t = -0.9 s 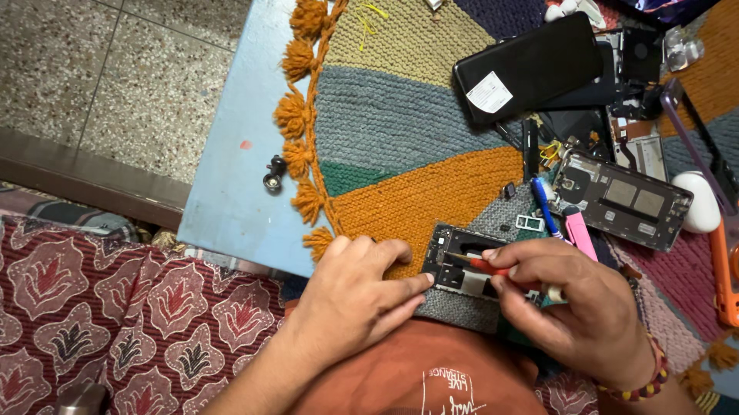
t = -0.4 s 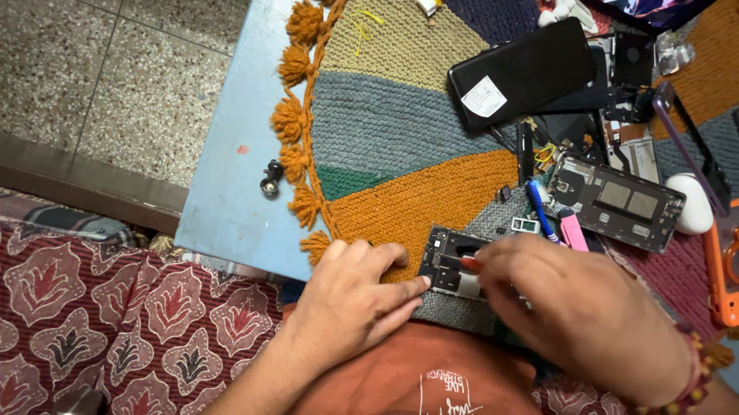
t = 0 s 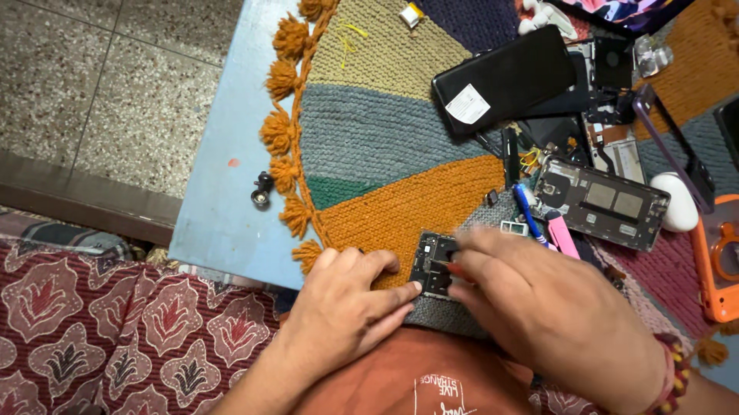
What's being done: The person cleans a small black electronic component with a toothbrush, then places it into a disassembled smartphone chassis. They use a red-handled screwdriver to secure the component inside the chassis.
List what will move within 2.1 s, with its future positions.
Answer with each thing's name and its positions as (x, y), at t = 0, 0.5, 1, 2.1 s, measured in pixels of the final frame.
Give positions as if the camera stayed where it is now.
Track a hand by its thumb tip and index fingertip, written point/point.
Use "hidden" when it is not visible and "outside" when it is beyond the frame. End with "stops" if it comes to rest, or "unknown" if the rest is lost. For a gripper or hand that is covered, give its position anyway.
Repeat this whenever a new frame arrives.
red-handled screwdriver: (456, 270) (451, 266) (437, 269) hidden
left hand: (407, 312)/(415, 289) (403, 312)/(411, 290) (398, 314)/(406, 291) (386, 316)/(396, 293)
right hand: (466, 301)/(469, 271) (461, 313)/(456, 282) (446, 302)/(446, 273) (443, 315)/(428, 290)

